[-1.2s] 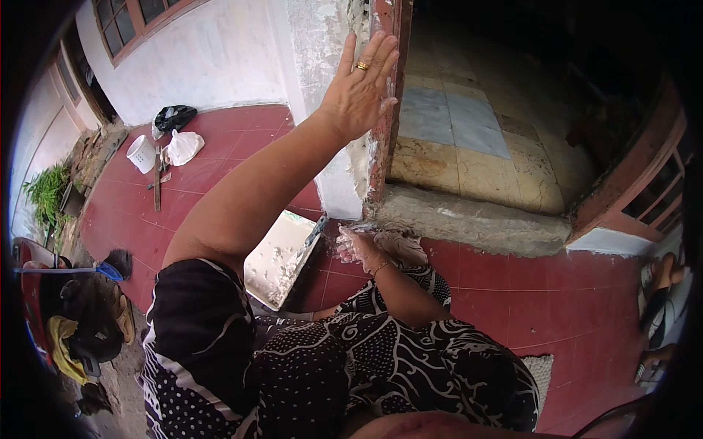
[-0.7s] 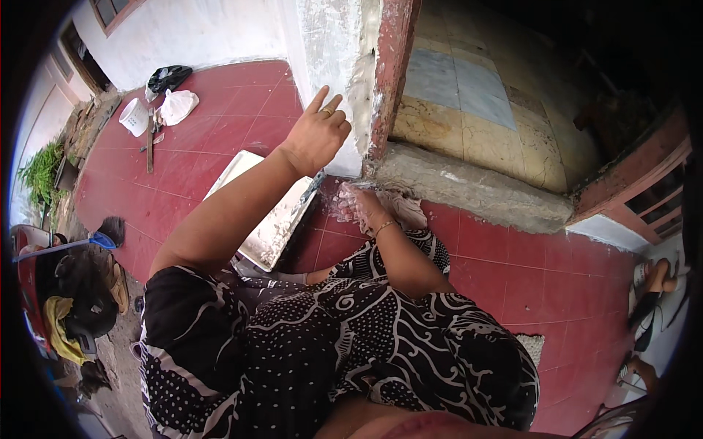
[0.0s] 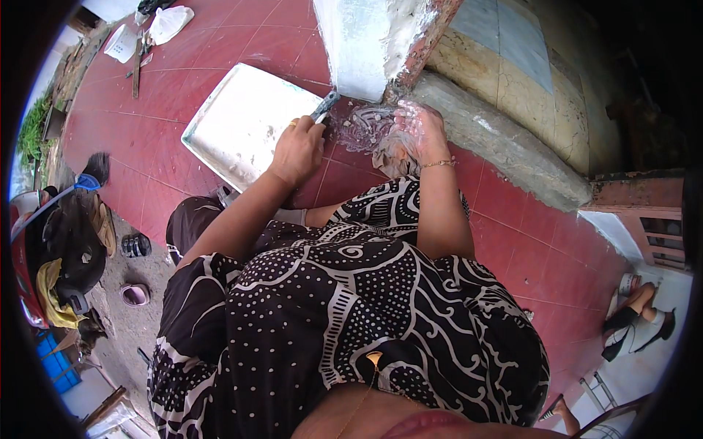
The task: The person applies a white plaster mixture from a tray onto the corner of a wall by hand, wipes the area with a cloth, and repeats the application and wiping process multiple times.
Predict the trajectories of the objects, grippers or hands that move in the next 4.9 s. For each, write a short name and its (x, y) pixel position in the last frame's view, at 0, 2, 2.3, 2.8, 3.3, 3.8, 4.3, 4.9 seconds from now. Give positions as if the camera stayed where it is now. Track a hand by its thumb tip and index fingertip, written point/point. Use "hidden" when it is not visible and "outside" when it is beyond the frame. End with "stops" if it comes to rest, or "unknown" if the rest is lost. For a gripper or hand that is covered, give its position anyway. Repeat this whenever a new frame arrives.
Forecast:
crumpled pale pink cloth: (393, 156) (396, 90) (439, 92) (432, 148) (437, 151) stops
left hand: (315, 140)/(318, 125) (372, 88)/(384, 52) (417, 94)/(423, 60) (418, 139)/(428, 123) (210, 160)/(213, 150) (160, 224)/(153, 225) (162, 219)/(145, 223) (163, 217)/(148, 220)
right hand: (409, 103)/(400, 105) (473, 114)/(471, 110) (498, 123)/(497, 120) (454, 102)/(451, 99) (390, 125)/(400, 122) (380, 122)/(384, 120) (377, 122)/(378, 118) (357, 125)/(355, 118)

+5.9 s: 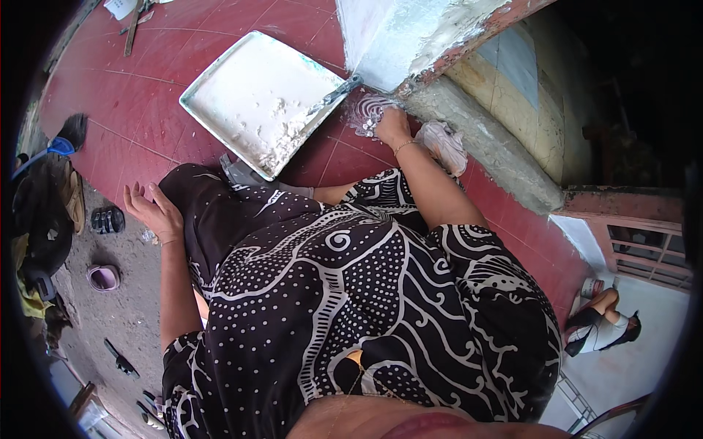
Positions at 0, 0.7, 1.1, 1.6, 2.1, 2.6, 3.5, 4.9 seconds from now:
right hand: (381, 123)/(382, 117) (368, 135)/(367, 135) (401, 89)/(403, 87) unknown

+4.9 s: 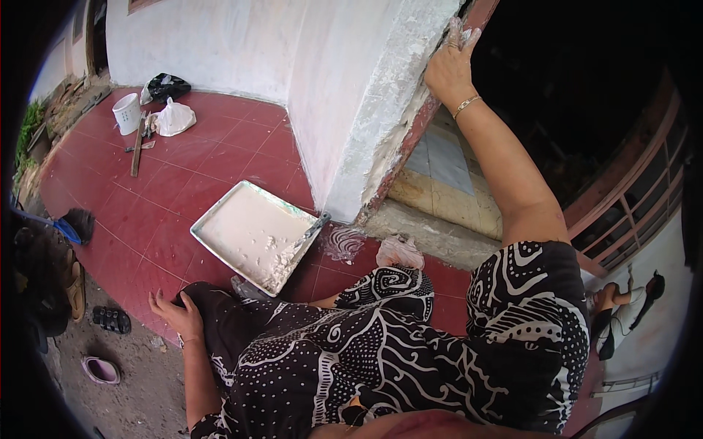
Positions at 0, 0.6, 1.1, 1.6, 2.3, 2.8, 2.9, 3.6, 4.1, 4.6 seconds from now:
right hand: (437, 62)/(447, 58) (431, 66)/(439, 66) (430, 90)/(434, 82) (402, 144)/(407, 141) (284, 217)/(288, 217) (270, 253)/(276, 245) (267, 267)/(274, 258) (266, 275)/(266, 275) (267, 273)/(267, 271) (264, 248)/(264, 250)

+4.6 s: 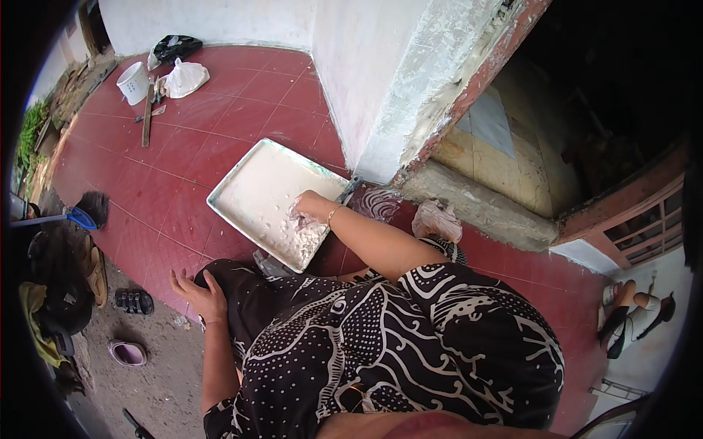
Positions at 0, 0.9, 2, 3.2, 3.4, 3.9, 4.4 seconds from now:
right hand: (289, 212)/(289, 214) (284, 220)/(291, 219) outside (510, 5)/outside (508, 6)/outside (508, 5)/outside (510, 9)/outside

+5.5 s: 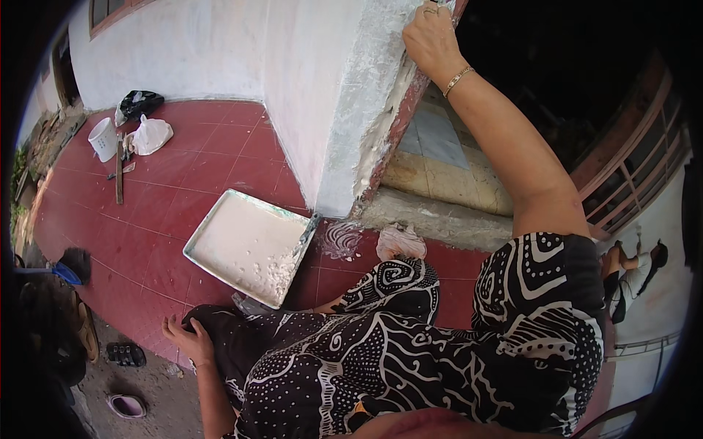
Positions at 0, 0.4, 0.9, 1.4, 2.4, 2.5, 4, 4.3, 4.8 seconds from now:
right hand: (415, 39)/(422, 35) (417, 42)/(421, 41) (430, 27)/(436, 25) (417, 27)/(425, 26) (350, 243)/(352, 236) (350, 245)/(352, 237) (337, 247)/(336, 247) (346, 236)/(344, 238) (406, 79)/(409, 67)

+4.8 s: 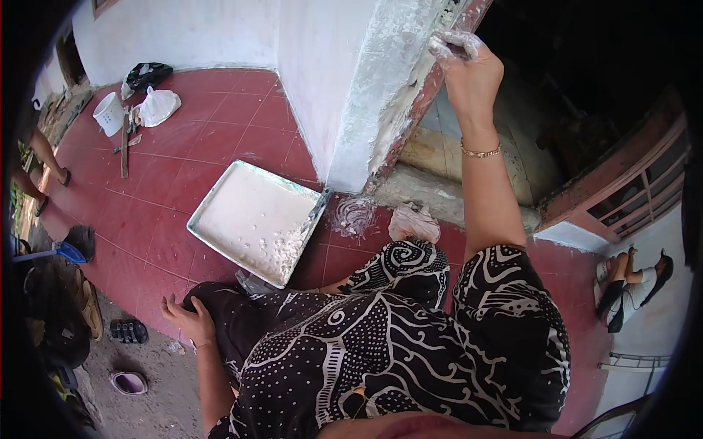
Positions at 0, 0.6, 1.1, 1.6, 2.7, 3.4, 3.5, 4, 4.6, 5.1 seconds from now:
right hand: (435, 51)/(439, 39) outside (463, 0)/outside outside (442, 34)/(444, 28) outside/(456, 5) outside outside (448, 10)/(451, 6) (423, 55)/(428, 47)

